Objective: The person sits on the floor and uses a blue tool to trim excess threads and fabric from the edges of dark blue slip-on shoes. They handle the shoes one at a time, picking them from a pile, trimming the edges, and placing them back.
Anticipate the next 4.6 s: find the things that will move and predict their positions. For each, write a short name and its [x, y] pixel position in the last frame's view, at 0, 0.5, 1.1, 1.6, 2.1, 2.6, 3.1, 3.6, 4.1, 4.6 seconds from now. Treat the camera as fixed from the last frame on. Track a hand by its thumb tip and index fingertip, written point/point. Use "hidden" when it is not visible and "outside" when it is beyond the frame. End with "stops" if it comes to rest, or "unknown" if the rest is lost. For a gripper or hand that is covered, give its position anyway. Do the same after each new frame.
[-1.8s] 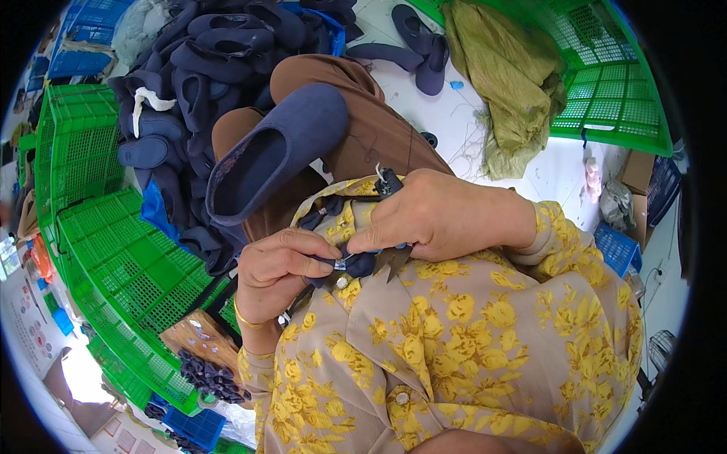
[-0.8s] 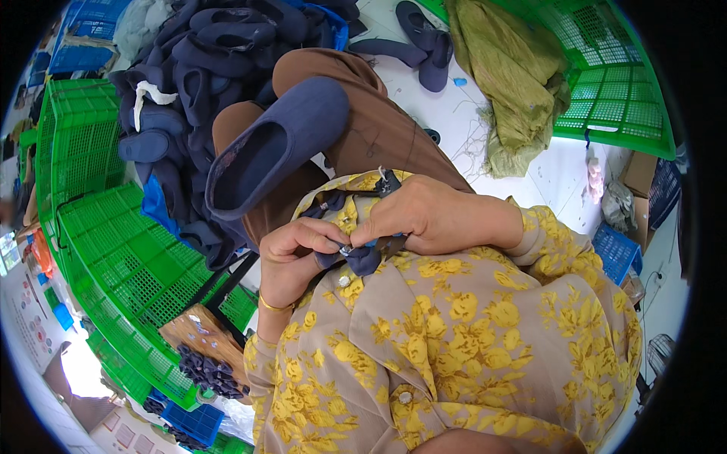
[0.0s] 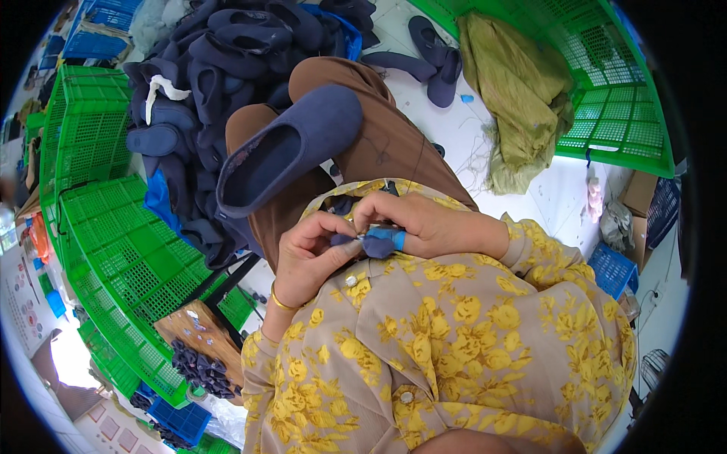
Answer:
navy slip-on shoe: [291, 146] [291, 146] [291, 146] [291, 146] [291, 146] [299, 145] [296, 158] [296, 158] [303, 156] [303, 157]
navy fabric bow with silver center: [363, 241] [349, 224] [339, 220] [346, 213] [357, 192] [361, 141] [338, 151] [335, 154] [331, 170] [326, 173]
black thread snips: [390, 193] [389, 177] [392, 167] [593, 97] hidden [577, 87] [383, 146] [384, 147] [392, 151] [373, 173]
left hand: [355, 246]/[350, 232] [346, 228]/[343, 215] [345, 223]/[342, 213] [329, 210]/[331, 207] [344, 180]/[346, 180] [285, 149]/[291, 148] [318, 162]/[325, 159] [324, 162]/[328, 160] [322, 165]/[324, 158] [316, 172]/[317, 163]
right hand: [374, 238]/[359, 227] [375, 217]/[356, 212] [374, 213]/[354, 204] [547, 21]/[526, 14] unknown

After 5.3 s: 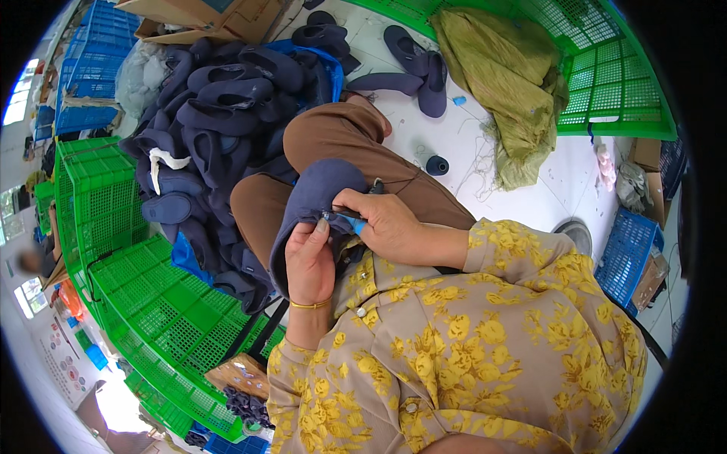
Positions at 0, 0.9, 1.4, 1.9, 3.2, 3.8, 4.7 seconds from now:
navy slip-on shoe: [304, 211] [298, 220] [313, 222] [308, 218] [307, 217] [301, 222] [294, 237]
navy fabric bow with silver center: [325, 217] [331, 225] [341, 231] [337, 228] [345, 223] [348, 216] hidden
black thread snips: [359, 211] hidden hidden [375, 217] [363, 213] [366, 197] [333, 219]
left hand: [321, 222]/[324, 207] [329, 230]/[330, 216] [337, 229]/[341, 220] [331, 230]/[337, 212] [334, 226]/[337, 221] [339, 218]/[346, 209] [342, 221]/[342, 209]
right hand: [352, 219]/[339, 209] [331, 157]/[329, 153] unknown

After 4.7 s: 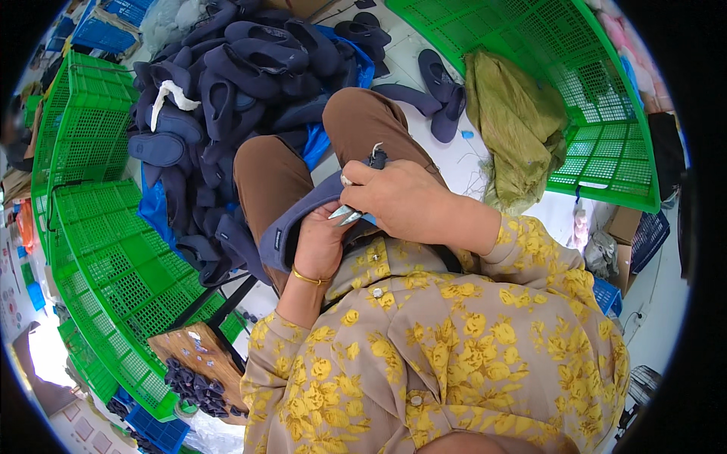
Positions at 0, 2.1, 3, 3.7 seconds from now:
navy slip-on shoe: [304, 211] [271, 197] [290, 199] [295, 197]
black thread snips: [357, 202] [608, 36] [340, 245] [340, 245]
left hand: [359, 208]/[361, 196] [296, 258]/[290, 244] [308, 268]/[302, 258] [312, 267]/[306, 259]
right hand: [370, 210]/[357, 201] [584, 33]/[577, 15] [348, 246]/[325, 248] [345, 248]/[318, 253]

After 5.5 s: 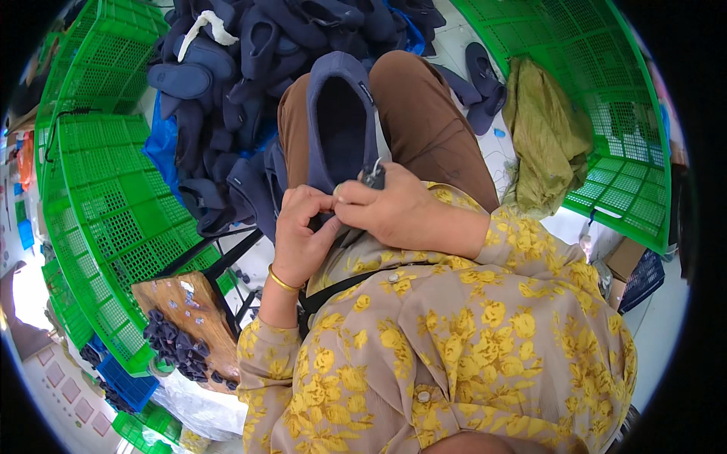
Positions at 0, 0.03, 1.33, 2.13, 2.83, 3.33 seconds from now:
navy slip-on shoe: [342, 138] [342, 138] [333, 147] [330, 145] [329, 141] [324, 150]
navy fabric bow with silver center: [324, 220] [322, 220] [341, 217] [340, 218] [329, 224] [338, 215]
black thread snips: [370, 184] [367, 187] [372, 206] [361, 202] [339, 209] [378, 133]
left hand: [336, 221]/[337, 207] [337, 219]/[337, 207] [335, 226]/[331, 215] [330, 225]/[328, 218] [331, 223]/[322, 215] [336, 224]/[328, 215]
right hand: [363, 222]/[350, 217] [362, 223]/[350, 220] [382, 211]/[361, 204] [379, 201]/[349, 197] [354, 207]/[336, 201] [360, 153]/[350, 154]

